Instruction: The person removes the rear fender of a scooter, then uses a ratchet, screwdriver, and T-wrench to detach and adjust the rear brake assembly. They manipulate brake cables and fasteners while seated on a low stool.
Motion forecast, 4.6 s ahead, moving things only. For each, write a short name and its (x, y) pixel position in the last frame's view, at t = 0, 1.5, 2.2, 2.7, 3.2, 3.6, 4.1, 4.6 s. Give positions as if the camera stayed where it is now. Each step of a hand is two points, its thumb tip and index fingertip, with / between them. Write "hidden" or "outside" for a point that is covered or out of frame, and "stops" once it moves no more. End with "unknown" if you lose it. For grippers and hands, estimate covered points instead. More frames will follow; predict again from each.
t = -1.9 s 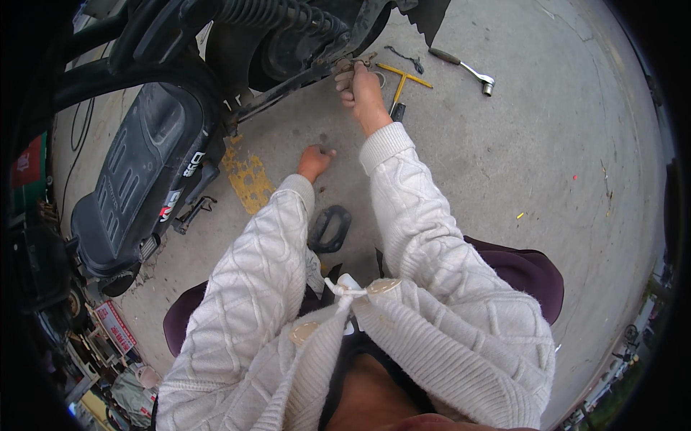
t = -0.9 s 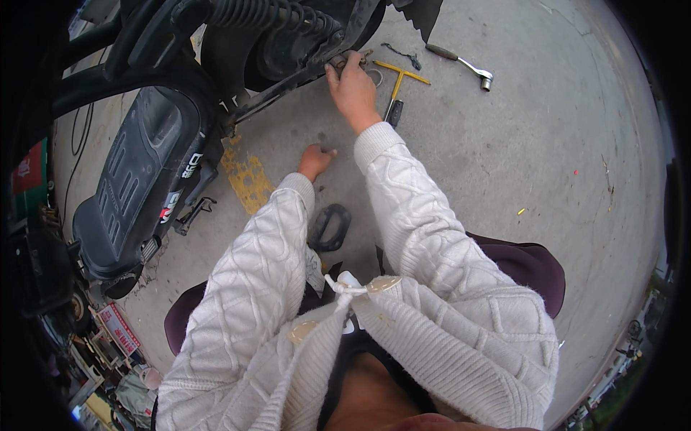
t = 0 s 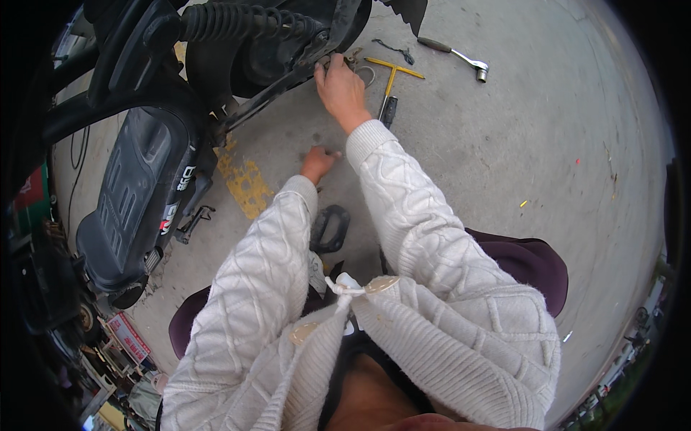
chrome ratchet wrench with dark handle: (456, 54) (423, 99) (352, 104) (343, 101) (326, 101) (335, 83) (319, 102) (305, 100)
left hand: (338, 153)/(330, 154) (411, 131)/(409, 130) (367, 125)/(356, 119) (355, 131)/(348, 120) (326, 128)/(316, 121) (352, 110)/(347, 100) (315, 134)/(302, 132) (282, 138)/(265, 136)
right hand: (317, 65)/(332, 66) (421, 86)/(421, 84) (334, 89)/(346, 67) (332, 80)/(347, 66) (324, 78)/(342, 71) (322, 81)/(345, 69) (322, 70)/(329, 81) (333, 59)/(326, 74)

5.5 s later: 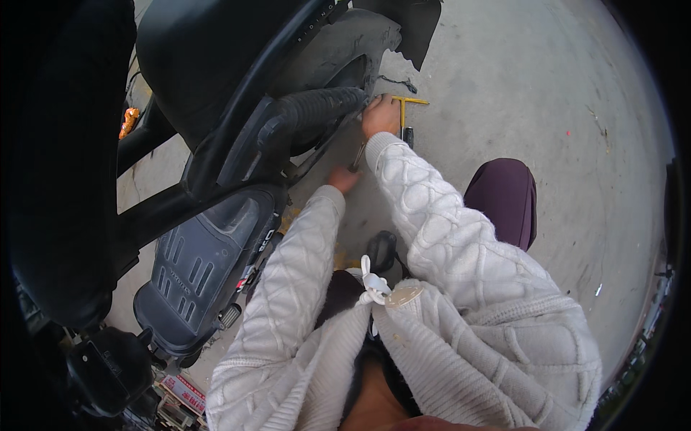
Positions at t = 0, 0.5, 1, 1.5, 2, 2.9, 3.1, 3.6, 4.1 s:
left hand: (362, 173)/(351, 169) (353, 187)/(340, 184) (324, 200)/(312, 199) (328, 196)/(312, 198) (332, 193)/(318, 197) (338, 178)/(328, 203) (340, 178)/(327, 204) (335, 178)/(324, 208) (336, 180)/(315, 206)
right hand: (377, 95)/(382, 98) (378, 96)/(383, 100) (367, 108)/(370, 106) (368, 69)/(383, 60) (365, 91)/(368, 96) (370, 99)/(372, 96) (368, 106)/(370, 97) stops

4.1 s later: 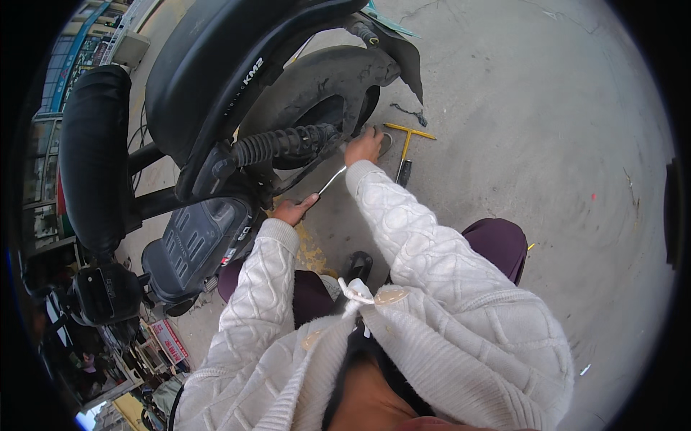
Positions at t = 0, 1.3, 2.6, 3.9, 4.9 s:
chrome ratchet wrench with dark handle: (329, 182) (334, 179) (385, 196) (448, 224) (448, 224)
black oval plastic cover: (357, 266) (357, 266) (357, 266) (391, 209) (329, 194)
black-handled screwdriver: (403, 175) (403, 175) (403, 175) (403, 175) (406, 190)
left hand: (319, 198)/(301, 215) (323, 203)/(313, 199) (372, 225)/(367, 219) (361, 181)/(373, 187) (313, 205)/(318, 204)
right hand: (363, 136)/(369, 126) (400, 124)/(398, 130) (402, 154)/(403, 164) (400, 205)/(393, 207) (410, 180)/(405, 177)

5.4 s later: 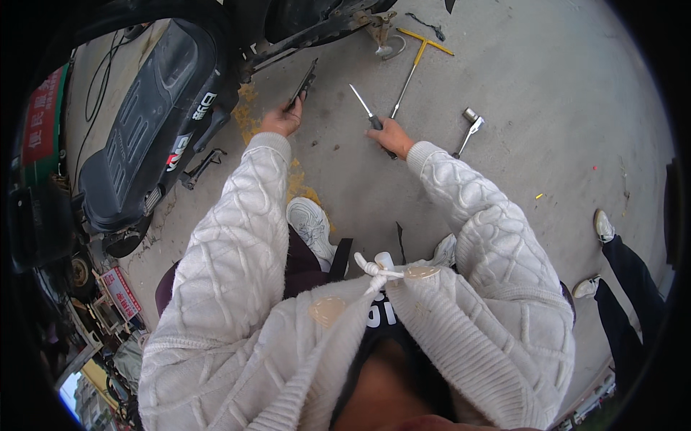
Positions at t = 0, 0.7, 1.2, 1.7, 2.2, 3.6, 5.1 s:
black oval plastic cover: (302, 85) (314, 80) (353, 77) (359, 82) (334, 67) (344, 64) (378, 38)
black-handled screwdriver: (374, 121) (361, 107) (387, 93) (398, 97) (390, 120) (401, 122) (395, 85)
left hand: (285, 99)/(294, 94) (301, 102)/(310, 95) (335, 101)/(343, 95) (341, 98)/(350, 93) (323, 89)/(331, 80) (327, 79)/(338, 77) (344, 32)/(352, 37)
right hand: (369, 134)/(374, 131) (344, 109)/(345, 108) (354, 92)/(360, 92) (365, 91)/(371, 93) (367, 128)/(374, 113) (369, 129)/(378, 111) (380, 86)/(377, 77)

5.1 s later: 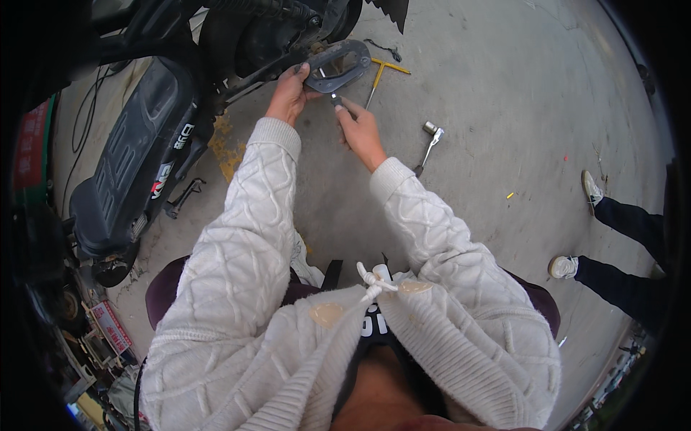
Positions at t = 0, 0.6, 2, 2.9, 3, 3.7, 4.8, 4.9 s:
black oval plastic cover: (336, 66) (330, 61) (333, 58) (332, 57) (332, 57) (327, 53) stops
black-handled screwdriver: (336, 102) (328, 93) (340, 86) (336, 90) stops
left hand: (305, 63)/(313, 67) (296, 57)/(303, 59) (293, 54)/(303, 56) (292, 51)/(300, 53) (292, 51)/(300, 53) (287, 51)/(298, 51) stops
right hand: (339, 109)/(337, 102) (329, 102)/(330, 93) (352, 82)/(335, 87) (362, 107)/(363, 99) (361, 108)/(364, 101) (355, 107)/(361, 94) (350, 106)/(349, 95) (355, 102)/(349, 97)

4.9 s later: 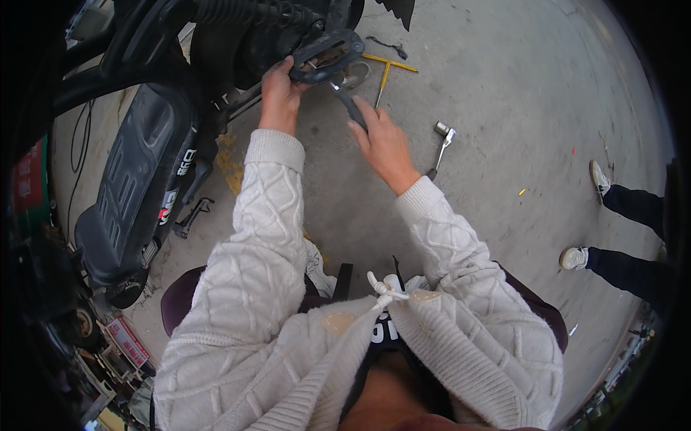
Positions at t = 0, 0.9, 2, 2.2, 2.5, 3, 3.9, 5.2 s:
black oval plastic cover: (326, 56) (327, 56) (324, 61) (324, 61) (324, 61) (324, 61) (320, 63) (290, 52)
black-handled screwdriver: (344, 98) (358, 89) (345, 142) (343, 142) (340, 142) (335, 139) (367, 118) (352, 86)
left hand: (287, 56)/(298, 57) (287, 56)/(296, 56) (298, 168)/(295, 166) (294, 124)/(296, 123) (286, 114)/(293, 111) (283, 111)/(291, 108) (302, 71)/(317, 76) (281, 64)/(297, 61)
right hand: (367, 111)/(359, 105) (358, 109)/(358, 102) (363, 158)/(359, 154) (360, 160)/(353, 153) (356, 163)/(349, 154) (355, 147)/(344, 152) (368, 139)/(368, 134) (355, 114)/(356, 112)

